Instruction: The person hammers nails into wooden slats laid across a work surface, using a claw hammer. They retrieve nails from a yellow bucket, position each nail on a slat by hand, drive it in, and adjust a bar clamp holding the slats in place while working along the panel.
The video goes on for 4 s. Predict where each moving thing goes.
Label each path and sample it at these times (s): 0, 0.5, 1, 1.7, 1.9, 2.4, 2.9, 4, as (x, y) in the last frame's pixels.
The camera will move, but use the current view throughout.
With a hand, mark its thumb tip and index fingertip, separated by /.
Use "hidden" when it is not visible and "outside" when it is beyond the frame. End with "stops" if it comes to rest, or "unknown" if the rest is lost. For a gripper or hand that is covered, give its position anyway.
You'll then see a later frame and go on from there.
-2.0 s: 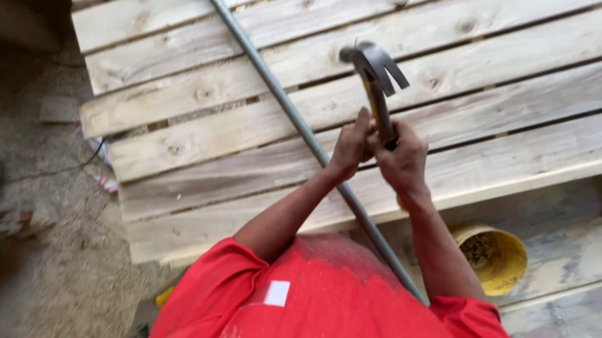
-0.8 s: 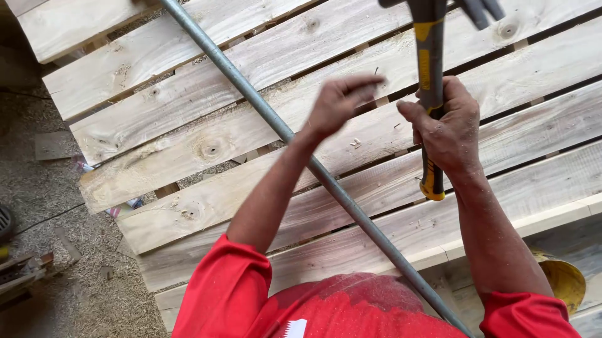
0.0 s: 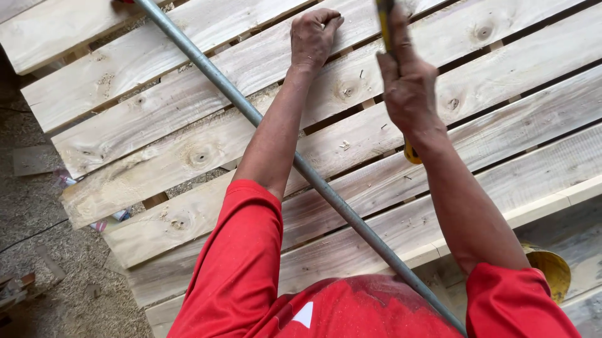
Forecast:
yellow and black claw hammer: (393, 47) (388, 61) (365, 81) (375, 68) (372, 74) (373, 68) (361, 81) (383, 9)
handful of nails: hidden (319, 66) (344, 96) (342, 95) (343, 91) (345, 94) (343, 96) hidden
left hand: (340, 20)/(338, 17) (313, 42)/(320, 28) (332, 77)/(341, 56) (323, 74)/(338, 60) (324, 70)/(340, 52) (328, 73)/(339, 53) (334, 71)/(345, 54) outside
right hand: (380, 54)/(405, 17) (363, 73)/(378, 69) (348, 95)/(358, 84) (354, 82)/(363, 74) (350, 92)/(359, 81) (353, 86)/(365, 76) (347, 91)/(355, 79) (364, 18)/(375, 15)

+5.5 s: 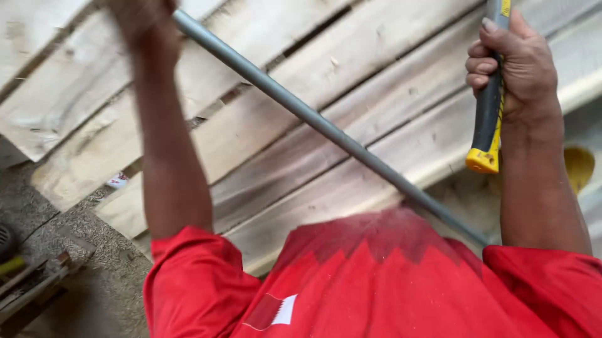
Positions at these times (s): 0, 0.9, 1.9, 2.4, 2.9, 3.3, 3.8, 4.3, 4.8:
yellow and black claw hammer: (493, 56) (429, 220) (270, 261) (268, 257) (248, 269) (248, 269) (248, 269) (274, 254) (254, 267)
right hand: (489, 27)/(496, 18) (418, 219)/(418, 213) (242, 265)/(291, 259) (240, 265)/(281, 264) (155, 250)/(176, 256) (137, 230)/(172, 223) (145, 236)/(172, 230) (245, 274)/(275, 277) (227, 277)/(244, 261)

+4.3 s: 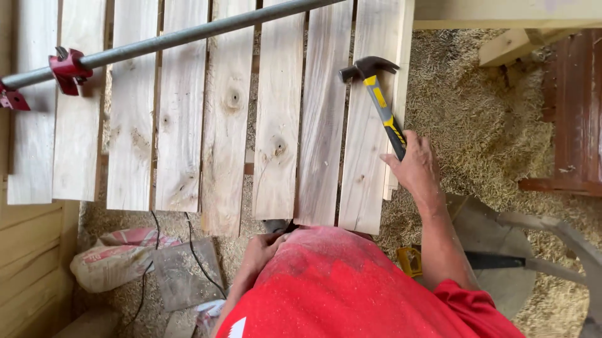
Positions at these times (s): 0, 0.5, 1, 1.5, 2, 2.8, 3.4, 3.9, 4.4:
yellow and black claw hammer: (387, 117) (378, 105) outside outside outside outside outside outside outside
left hand: (285, 237)/(284, 237) (315, 216)/(299, 208) (314, 208)/(297, 201) (313, 216)/(295, 206) (317, 219)/(309, 214) (310, 212)/(296, 201) (290, 196)/(280, 186) (288, 199)/(277, 188) (293, 203)/(284, 189)
right hand: (387, 154)/(409, 134) (369, 128)/(369, 118) outside outside outside outside outside outside outside

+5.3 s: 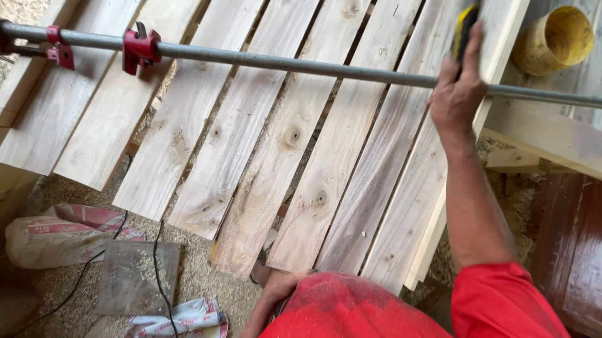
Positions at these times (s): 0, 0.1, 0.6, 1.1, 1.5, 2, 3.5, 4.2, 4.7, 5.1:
yellow and black claw hammer: (467, 19) (472, 19) (507, 14) (487, 10) (447, 82) (387, 242) (387, 239) (324, 204) stops
handful of nails: hidden hidden hidden hidden hidden hidden hidden (44, 178) (76, 161) (95, 129)
left hand: (310, 272)/(300, 250) (309, 272)/(298, 251) (309, 275)/(302, 255) (309, 274)/(308, 260) (310, 267)/(305, 252) (255, 290)/(257, 284) (52, 156)/(66, 176) (37, 145)/(69, 149) (77, 124)/(109, 124) (94, 114)/(119, 121)
right hand: (449, 57)/(475, 28) (455, 51)/(485, 18) (474, 41)/(511, 12) (461, 31)/(482, 1) (437, 107)/(450, 84) (374, 261)/(377, 252) (368, 252)/(374, 250) (8, 168)/(13, 152) (42, 143)/(46, 138) (74, 116)/(84, 113)

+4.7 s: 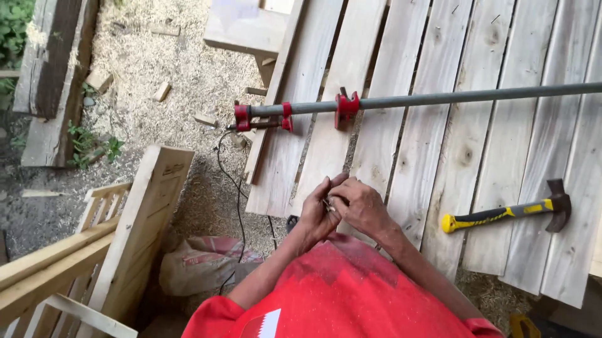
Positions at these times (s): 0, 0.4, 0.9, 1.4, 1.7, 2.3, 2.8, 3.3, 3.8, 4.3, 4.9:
yellow and black claw hammer: (510, 212) (510, 212) (510, 212) (510, 212) (513, 220) (485, 122) outside outside (413, 68) (409, 138) (368, 191)
handful of nails: (328, 205) (332, 178) hidden hidden hidden hidden hidden hidden hidden hidden hidden
single thin nail: hidden hidden (364, 133) (351, 12) outside outside outside hidden hidden hidden hidden
left hand: (324, 176)/(346, 172) (331, 166)/(346, 168) (350, 148)/(361, 150) (342, 51)/(348, 56) (344, 9)/(341, 10) outside outside outside (321, 84)/(327, 82) (299, 222)/(298, 231) (309, 205)/(312, 201)
right hand: (333, 197)/(332, 192) (340, 172)/(344, 168) (365, 148)/(363, 153) (465, 161)/(475, 166) (480, 220)/(498, 233) (453, 131)/(465, 125) (409, 3)/(411, 6) (389, 8)/(399, 15) (404, 78)/(407, 88) (402, 148)/(399, 152) (362, 203)/(361, 197)

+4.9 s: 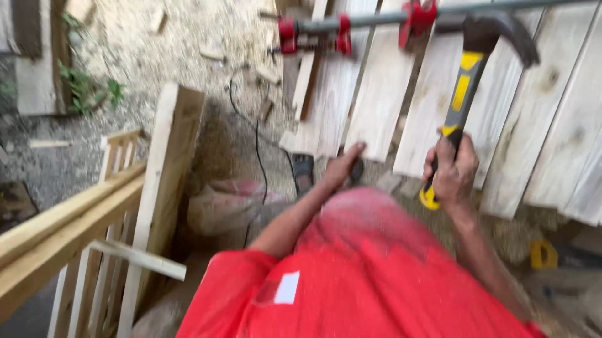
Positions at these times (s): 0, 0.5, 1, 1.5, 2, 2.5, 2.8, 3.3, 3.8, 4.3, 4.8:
yellow and black claw hammer: (454, 122) (423, 150) (466, 78) outside outside outside outside (513, 149) (506, 145) stops
handful of nails: hidden hidden hidden hidden hidden hidden hidden (355, 140) (362, 145) (333, 155) hidden
single thin nail: hidden hidden hidden hidden hidden hidden hidden hidden hidden (346, 146) (368, 122)
left hand: (361, 142)/(358, 139) (359, 143)/(361, 153) (356, 144)/(355, 157) (354, 150)/(352, 157) (356, 148)/(357, 160) (358, 151)/(355, 156) (345, 160)/(341, 177) (353, 122)/(367, 114) (367, 130)/(381, 118) (336, 137)/(350, 143) (361, 121)/(365, 120)
right hand: (444, 137)/(438, 131) (420, 165)/(416, 164) (456, 94)/(466, 83) outside outside outside (474, 4)/outside (488, 151)/(511, 148) (371, 147)/(378, 143) (350, 151)/(353, 149) (376, 120)/(377, 131)

